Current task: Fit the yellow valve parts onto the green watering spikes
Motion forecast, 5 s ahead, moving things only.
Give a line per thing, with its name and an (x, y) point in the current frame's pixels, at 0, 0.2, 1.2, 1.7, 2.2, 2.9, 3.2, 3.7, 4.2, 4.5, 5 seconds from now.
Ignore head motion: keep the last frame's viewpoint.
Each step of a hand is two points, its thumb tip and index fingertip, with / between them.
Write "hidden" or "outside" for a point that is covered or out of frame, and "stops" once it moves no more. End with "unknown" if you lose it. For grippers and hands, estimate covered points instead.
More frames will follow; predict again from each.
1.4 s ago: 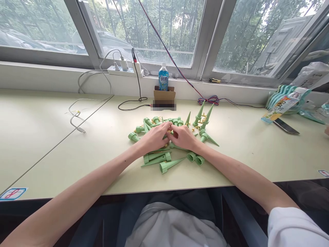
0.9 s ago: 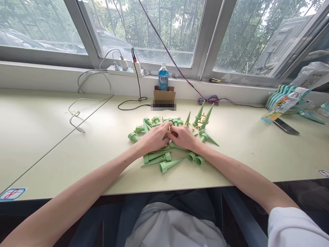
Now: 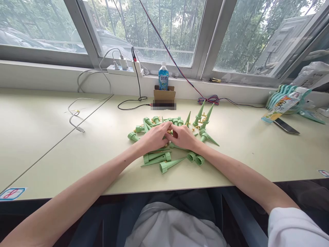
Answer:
left hand: (165, 138)/(172, 131) (166, 137)/(173, 131) (166, 137)/(173, 131) (166, 138)/(173, 132) (167, 138)/(172, 134) (167, 139)/(171, 136) stops
right hand: (167, 134)/(169, 135) (167, 132)/(170, 136) (167, 132)/(171, 137) (168, 132)/(171, 137) (168, 133)/(171, 138) (167, 133)/(173, 139) stops

